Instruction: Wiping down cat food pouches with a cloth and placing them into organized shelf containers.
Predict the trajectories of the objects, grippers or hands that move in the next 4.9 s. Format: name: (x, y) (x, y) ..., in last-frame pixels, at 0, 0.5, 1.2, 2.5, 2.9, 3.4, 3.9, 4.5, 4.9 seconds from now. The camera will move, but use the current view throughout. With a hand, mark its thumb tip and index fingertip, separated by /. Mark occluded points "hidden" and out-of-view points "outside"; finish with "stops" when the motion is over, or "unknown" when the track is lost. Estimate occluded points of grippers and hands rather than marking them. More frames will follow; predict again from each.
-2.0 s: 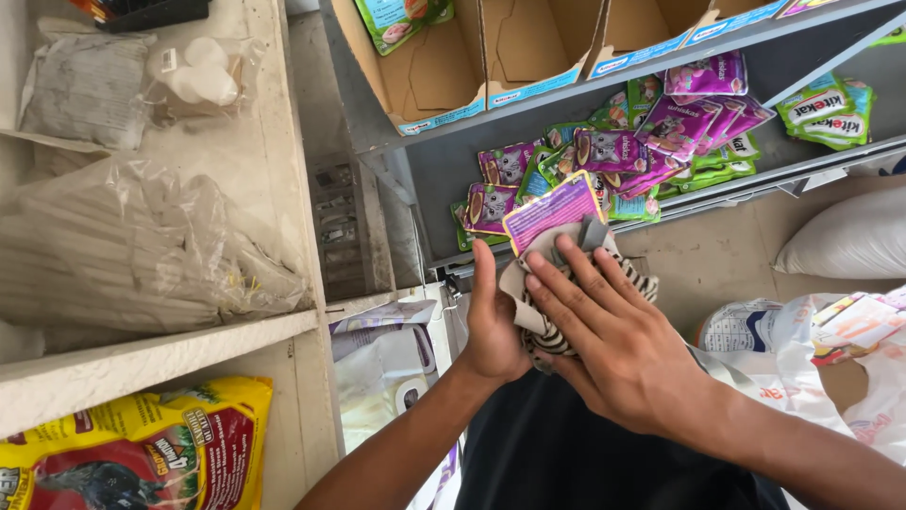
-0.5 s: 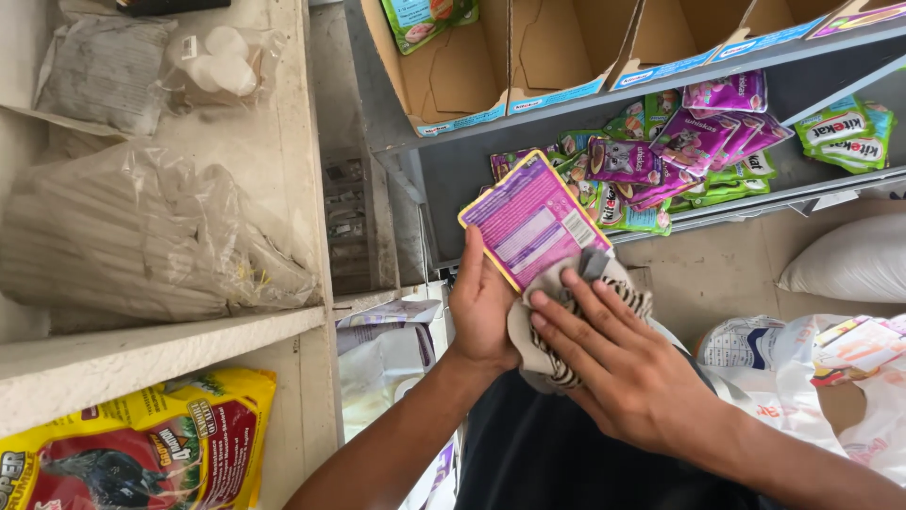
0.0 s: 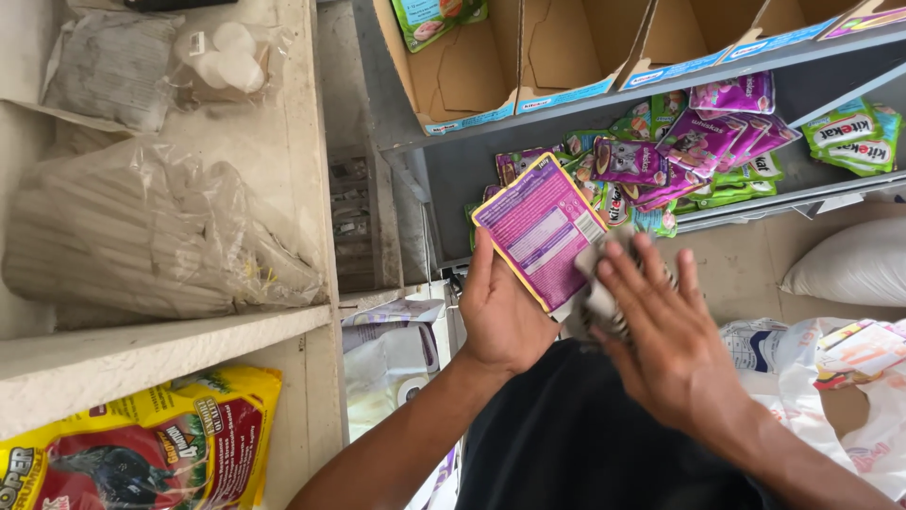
striped grey cloth: (602, 295) (682, 272) (601, 281) (839, 255) outside outside outside outside outside
purple Whiskas pouch: (542, 234) (566, 243) (565, 265) (859, 165) outside outside outside outside outside
left hand: (482, 232)/(553, 202) (484, 235)/(574, 209) (501, 253)/(608, 245) outside/(904, 101) outside outside outside outside outside
right hand: (595, 337)/(597, 269) (668, 294)/(681, 224) (578, 312)/(585, 242) (811, 273)/(824, 244) outside outside outside outside outside

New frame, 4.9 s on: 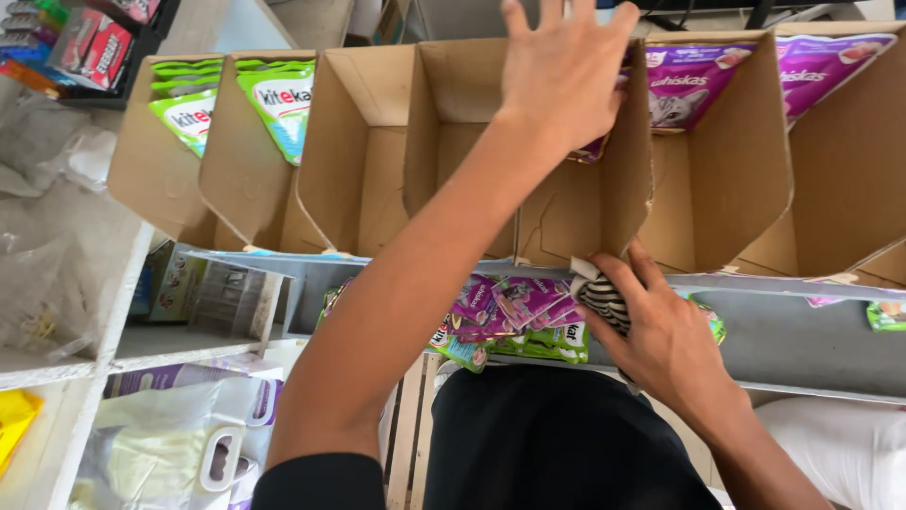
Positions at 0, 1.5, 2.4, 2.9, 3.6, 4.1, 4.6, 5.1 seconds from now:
striped grey cloth: (600, 296) (524, 413) hidden hidden (241, 382) (259, 385) (262, 359) (241, 358)
purple Whiskas pouch: hidden (372, 304) (372, 298) (319, 345) (319, 356) (337, 330) (305, 360) (319, 343)
left hand: (613, 87)/(612, 20) (338, 300)/(345, 288) (334, 319)/(341, 303) (259, 365)/(279, 341) (242, 345)/(288, 345) (241, 333)/(292, 339) (227, 330)/(291, 326) (244, 335)/(293, 334)
right hand: (586, 314)/(601, 259) (541, 404)/(545, 395) (244, 469)/(294, 416) unknown

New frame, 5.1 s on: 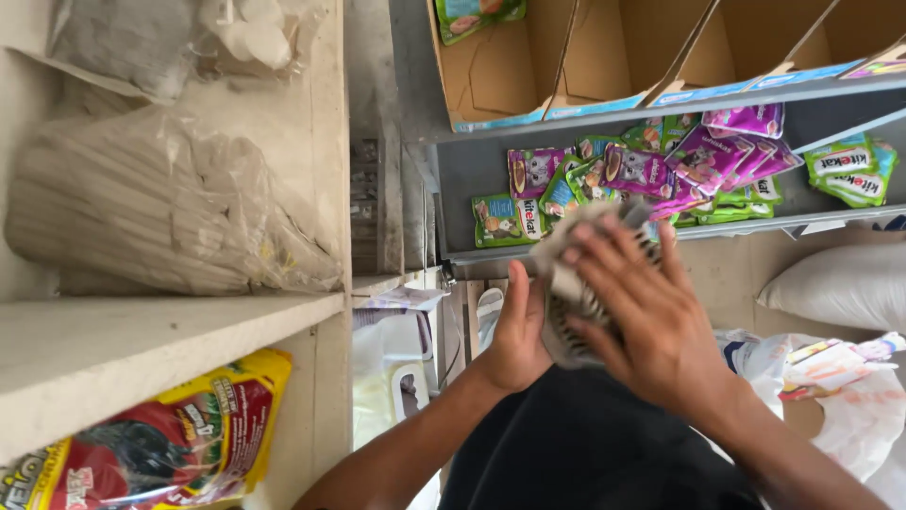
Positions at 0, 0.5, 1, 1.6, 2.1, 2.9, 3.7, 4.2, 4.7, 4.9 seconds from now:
striped grey cloth: (580, 286) (577, 324) (602, 294) (589, 284) (597, 288) (581, 308) (600, 318) (600, 317) (596, 299) (585, 331)
purple Whiskas pouch: (575, 262) (588, 238) (571, 269) (567, 264) (564, 260) (590, 238) (576, 255) (577, 256) (575, 251) (591, 254)
left hand: (513, 267)/(585, 252) (505, 265)/(582, 252) (521, 275)/(609, 259) (514, 268)/(599, 249) (496, 266)/(589, 238) (509, 275)/(585, 255) (498, 266)/(599, 250) (496, 268)/(596, 252) (507, 268)/(603, 249) (499, 271)/(593, 264)
right hand: (568, 327)/(567, 260) (564, 369)/(567, 292) (595, 340)/(605, 268) (580, 334)/(579, 262) (585, 335)/(586, 260) (579, 368)/(561, 291) (597, 361)/(587, 286) (591, 361)/(587, 286) (588, 345)/(589, 273) (584, 388)/(567, 315)

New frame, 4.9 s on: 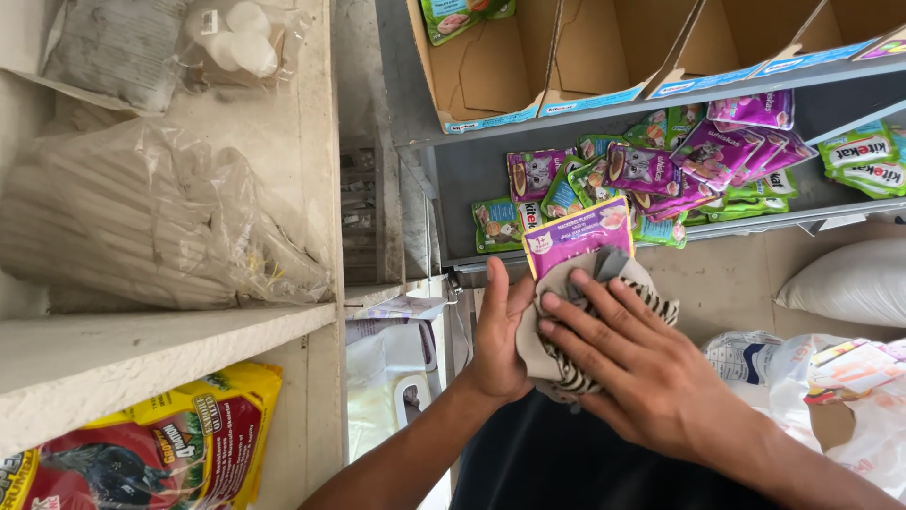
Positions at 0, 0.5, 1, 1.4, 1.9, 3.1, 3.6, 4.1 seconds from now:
striped grey cloth: (573, 326) (585, 278) (570, 314) (579, 282) (581, 320) (576, 290) (556, 316) (578, 314)
purple Whiskas pouch: (578, 248) (548, 249) (563, 237) (550, 239) (546, 243) (542, 238) (532, 235) (537, 242)
left hand: (486, 268)/(581, 259) (478, 259)/(577, 237) (476, 261)/(575, 241) (481, 257)/(579, 240) (502, 256)/(566, 234) (472, 256)/(569, 233) (490, 248)/(551, 231) (497, 250)/(559, 228)
right hand: (576, 385)/(553, 310) (582, 327)/(572, 257) (580, 354)/(560, 286) (569, 329)/(564, 259) (584, 369)/(569, 298) (573, 344)/(558, 277) (554, 365)/(537, 300) (575, 374)/(562, 308)

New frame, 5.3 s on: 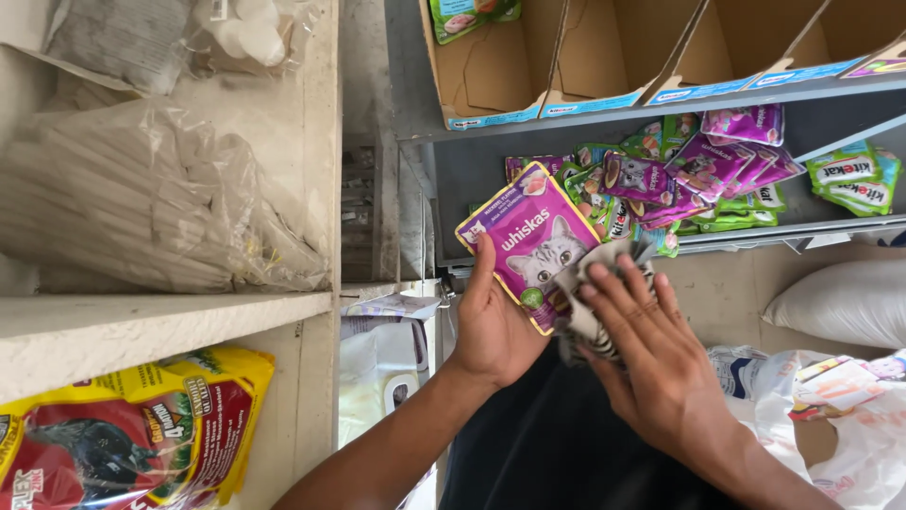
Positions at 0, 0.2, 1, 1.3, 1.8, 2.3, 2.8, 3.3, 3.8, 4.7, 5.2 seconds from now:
striped grey cloth: (595, 300) (574, 338) (604, 317) (617, 310) (578, 292) (573, 305) (567, 294) (590, 281) (573, 302) (647, 308) (704, 315)
purple Whiskas pouch: (534, 248) (540, 242) (548, 253) (546, 252) (538, 267) (615, 219) (573, 221) (546, 246) (581, 225) (576, 278) (592, 282)
left hand: (482, 233)/(560, 205) (483, 233)/(562, 205) (498, 241)/(571, 213) (500, 240)/(566, 217) (488, 260)/(582, 236) (489, 257)/(594, 254) (468, 249)/(580, 241) (467, 252)/(587, 235) (476, 249)/(591, 253) (525, 246)/(562, 221) (497, 248)/(604, 252)
right hand: (578, 356)/(580, 290) (572, 388)/(562, 318) (591, 364)/(593, 298) (621, 351)/(619, 283) (567, 333)/(568, 254) (566, 340)/(560, 277) (559, 335)/(556, 272) (567, 316)/(574, 248) (568, 344)/(551, 280) (619, 302)/(629, 304) (682, 362)/(729, 240)

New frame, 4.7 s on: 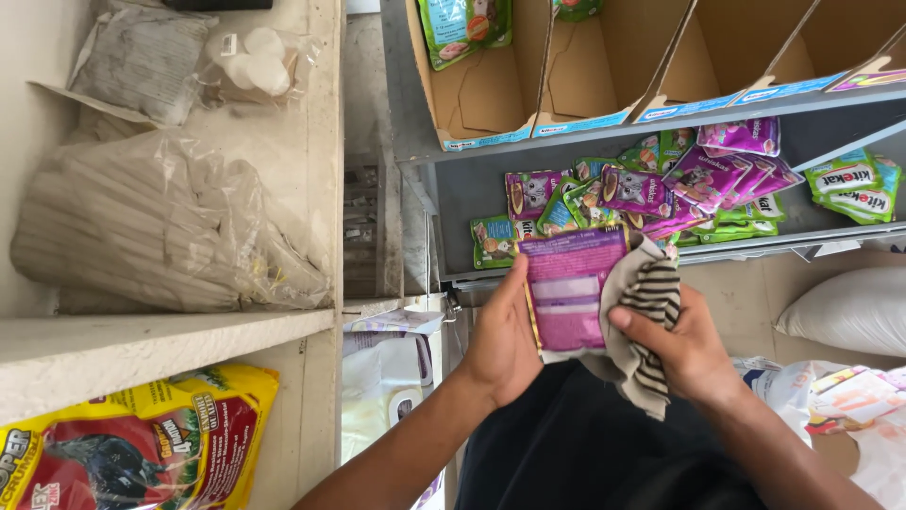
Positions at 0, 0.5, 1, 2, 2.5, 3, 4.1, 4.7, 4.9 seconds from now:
striped grey cloth: (644, 319) (691, 323) (583, 307) (576, 311) (587, 321) (578, 340) (571, 317) (572, 317) (589, 291)
purple Whiskas pouch: (573, 290) (586, 293) (551, 278) (570, 244) (566, 260) (571, 254) (584, 250) (586, 248) (555, 261)
left hand: (522, 260)/(559, 236) (495, 262)/(597, 264) (495, 280)/(586, 268) (492, 277)/(586, 254) (489, 272)/(586, 247) (488, 275)/(581, 263) (500, 289)/(592, 271) (504, 288)/(586, 271) (495, 277)/(595, 257)
right hand: (616, 314)/(627, 316) (672, 368)/(712, 251) (568, 350)/(569, 273) (567, 346)/(575, 270) (581, 351)/(593, 273) (575, 376)/(566, 302) (565, 364)/(564, 286) (562, 361)/(555, 290) (579, 329)/(581, 258)

